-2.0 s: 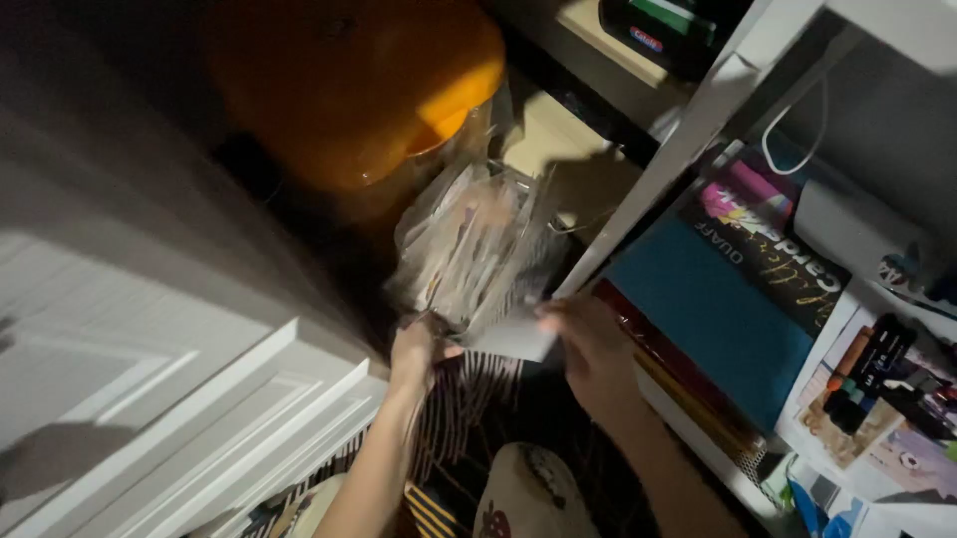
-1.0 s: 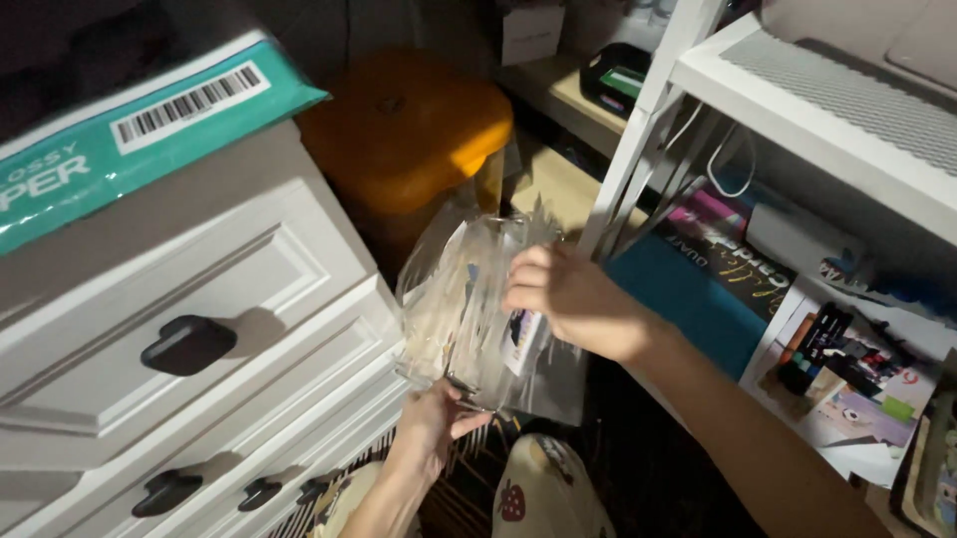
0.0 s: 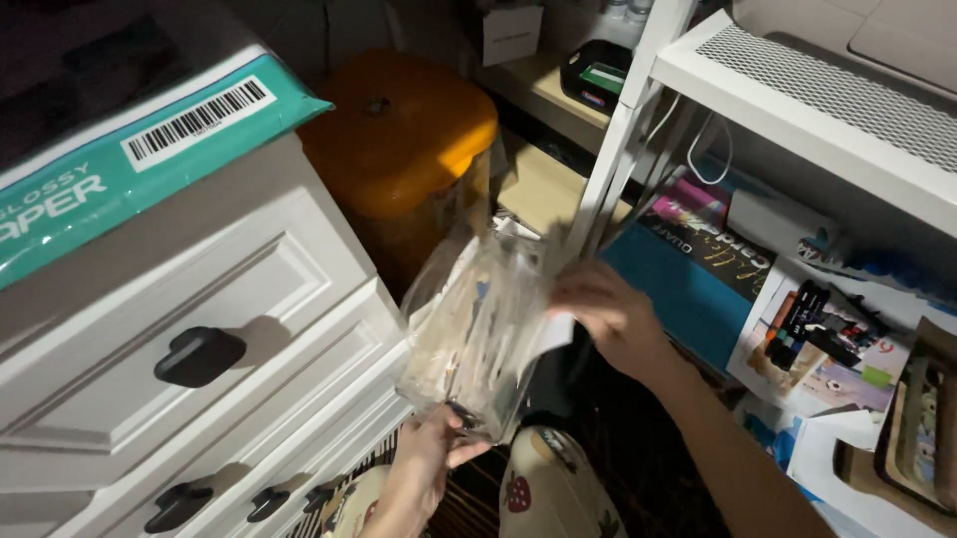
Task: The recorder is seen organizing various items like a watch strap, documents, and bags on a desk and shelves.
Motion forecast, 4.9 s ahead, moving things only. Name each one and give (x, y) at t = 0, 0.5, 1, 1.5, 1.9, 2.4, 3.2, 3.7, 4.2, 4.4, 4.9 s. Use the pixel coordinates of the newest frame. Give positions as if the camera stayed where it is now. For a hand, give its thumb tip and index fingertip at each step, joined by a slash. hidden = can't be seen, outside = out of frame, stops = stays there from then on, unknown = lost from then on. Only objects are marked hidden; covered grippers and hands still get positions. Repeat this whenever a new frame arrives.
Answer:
clear container of plastic bags: (476, 332) (466, 328) (469, 305) (535, 227) (545, 211) (570, 184) stops
small white plastic packet: (550, 329) (490, 352) hidden hidden hidden hidden hidden hidden hidden hidden hidden
left hand: (448, 413)/(452, 425) (444, 407)/(448, 423) (457, 400)/(465, 405) (503, 274)/(508, 275) (529, 255)/(534, 255) (518, 267)/(527, 244) unknown
right hand: (573, 314)/(552, 307) (545, 323)/(489, 323) (537, 349)/(538, 313) (523, 300)/(530, 261) (525, 320)/(530, 296) (543, 264)/(535, 251) unknown

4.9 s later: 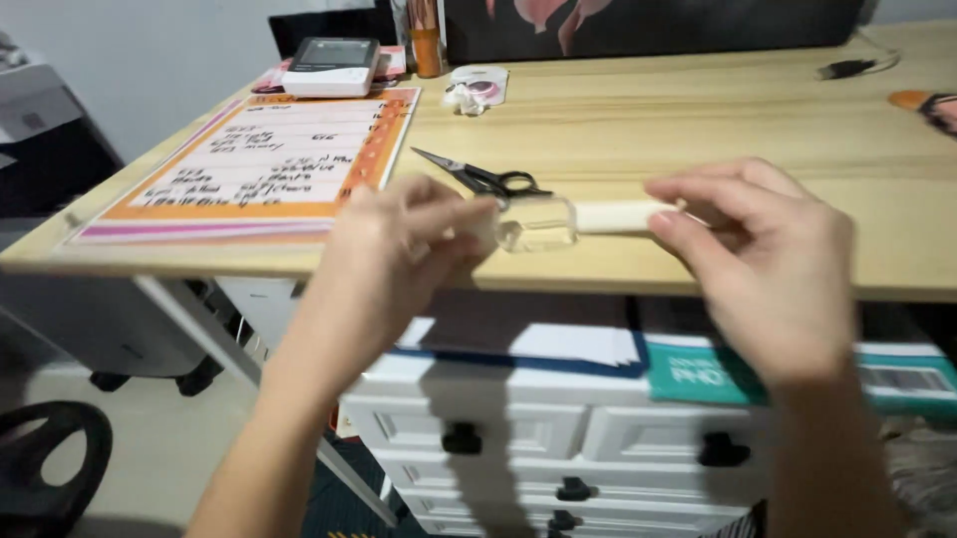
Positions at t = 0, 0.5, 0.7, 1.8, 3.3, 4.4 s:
white watch strap with clear case: (535, 224) (541, 235) (475, 123) outside stops
crumpled white paper scrap: (464, 100) (464, 100) (464, 100) hidden (812, 474) hidden
orange bin lid: hidden hidden hidden hidden (858, 353) outside
left hand: (471, 239)/(491, 202) (462, 244)/(492, 193) (421, 166)/(434, 144) (498, 116)/(510, 103) (828, 476)/(822, 465) outside
right hand: (658, 224)/(655, 190) (688, 321)/(689, 287) (616, 239)/(611, 212) (625, 110)/(631, 94) (856, 450)/(859, 435) outside/(937, 467)

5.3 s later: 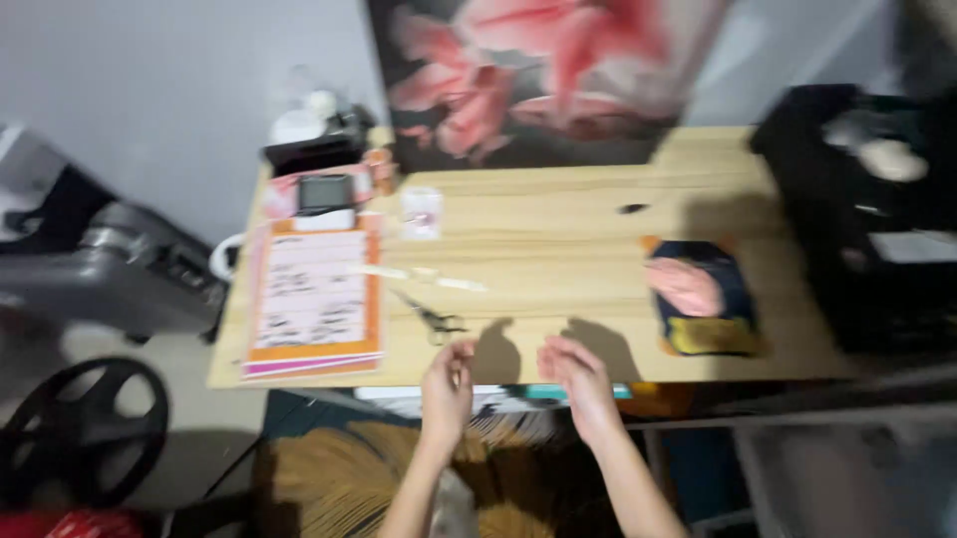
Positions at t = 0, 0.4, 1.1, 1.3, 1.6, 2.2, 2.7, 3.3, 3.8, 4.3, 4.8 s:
stack of laminated orange order sheets: (314, 294) (314, 294) (336, 306) (336, 314) (346, 326) (329, 322) (328, 295) (328, 295) (328, 295) (328, 295) (333, 318)
pink lily canvas picture: (538, 75) (538, 75) (538, 75) (538, 75) (538, 75) (538, 75) (538, 75) (556, 45) (594, 53) (597, 87) (597, 87)
left hand: (464, 359)/(472, 339) (278, 317)/(263, 308) (296, 321)/(269, 321) (289, 337)/(284, 339) (283, 343)/(282, 339) (270, 319)/(258, 327) (359, 141)/(354, 111) (403, 95)/(400, 72) (425, 91)/(422, 63) (400, 89)/(394, 65) (277, 294)/(276, 316)
right hand: (556, 349)/(547, 335) (397, 314)/(399, 273) (421, 302)/(413, 272) (387, 315)/(375, 288) (346, 274)/(330, 252) (361, 251)/(355, 241) (518, 220)/(515, 209) (691, 125)/(707, 113) (739, 92)/(731, 87) (672, 134)/(669, 136) (388, 288)/(397, 273)

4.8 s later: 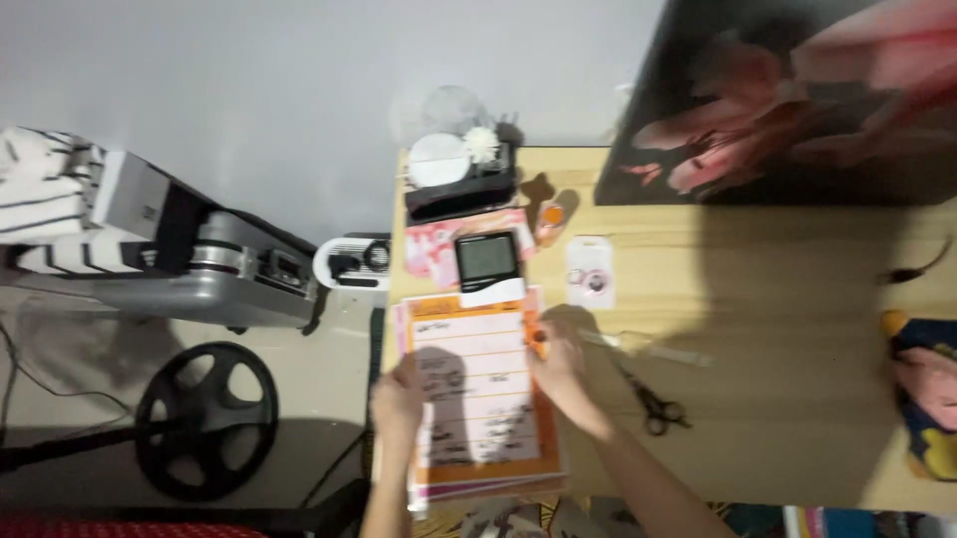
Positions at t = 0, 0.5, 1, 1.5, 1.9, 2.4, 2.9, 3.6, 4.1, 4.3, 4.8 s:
stack of laminated orange order sheets: (478, 396) (487, 408) (406, 422) (704, 488) outside outside outside outside hidden hidden hidden
black and white digital thermometer: (489, 266) (492, 271) (506, 285) stops
left hand: (411, 362)/(407, 379) (411, 387)/(411, 383) (320, 426)/(320, 412) (571, 406)/(579, 404) outside outside outside outside outside outside outside
right hand: (531, 352)/(539, 331) (506, 343)/(499, 308) (495, 356)/(508, 323) outside outside outside outside outside outside outside (641, 537)/(646, 525)

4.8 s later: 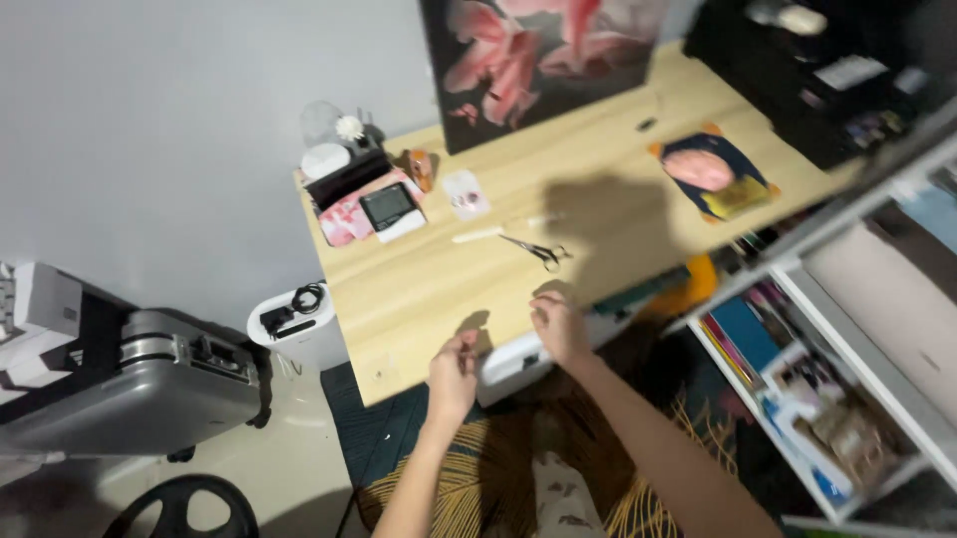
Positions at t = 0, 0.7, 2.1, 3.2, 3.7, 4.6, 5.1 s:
white watch strap with clear case: (513, 227) (513, 227) (513, 227) (513, 227) (501, 232) outside outside
black-handled scissors: (537, 250) (514, 251) (908, 285) hidden hidden outside outside
left hand: (463, 354)/(472, 333) (489, 264)/(487, 252) (901, 260)/(899, 264) (541, 248)/(545, 225) (466, 247)/(465, 236) (912, 227)/(924, 226) (896, 231)/(934, 211)
right hand: (533, 311)/(533, 302) (517, 262)/(523, 256) (939, 320)/(941, 308) (665, 246)/(664, 235) (546, 227)/(540, 218) outside outside

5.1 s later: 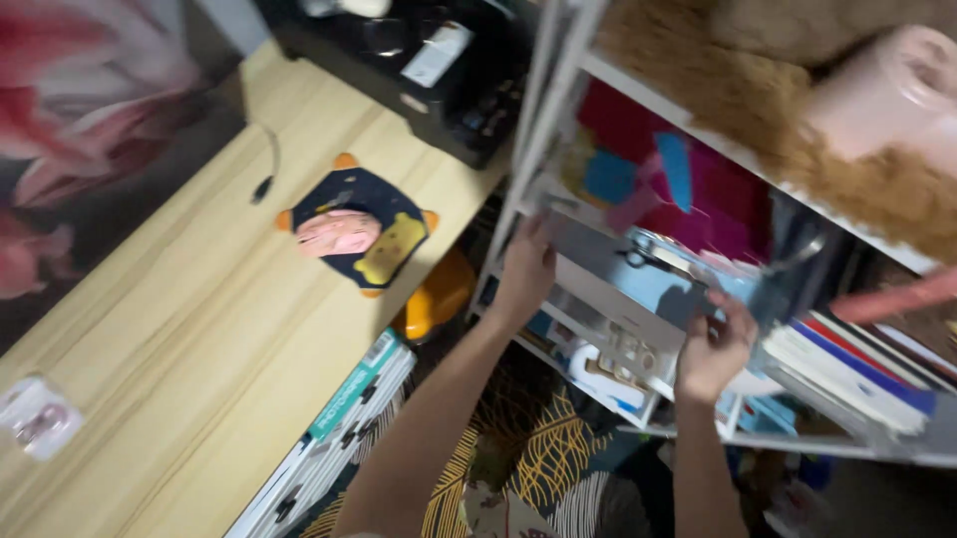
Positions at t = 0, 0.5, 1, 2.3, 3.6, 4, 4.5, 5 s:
orange bin lid: (438, 296) (438, 296) (438, 296) (438, 296) (438, 296) (438, 296) (438, 296) (426, 272)
pink round keyring: (42, 423) (42, 423) (44, 415) (227, 396) (704, 303) (724, 298) (724, 298) hidden
white packaging card: (39, 417) (39, 417) (34, 408) (218, 390) (714, 453) (653, 387) (466, 347) (447, 352)
left hand: (540, 250)/(560, 219) (243, 394)/(236, 373) (63, 432)/(33, 425) (214, 397)/(213, 382) (703, 302)/(709, 276) (633, 341)/(629, 328) (456, 357)/(449, 344) (438, 363)/(434, 355)
right hand: (693, 315)/(710, 296) (356, 359)/(349, 350) (139, 384)/(136, 365) (277, 384)/(284, 374) (692, 468)/(708, 451) (638, 405)/(650, 389) (494, 353)/(492, 349) (457, 307)/(452, 307)

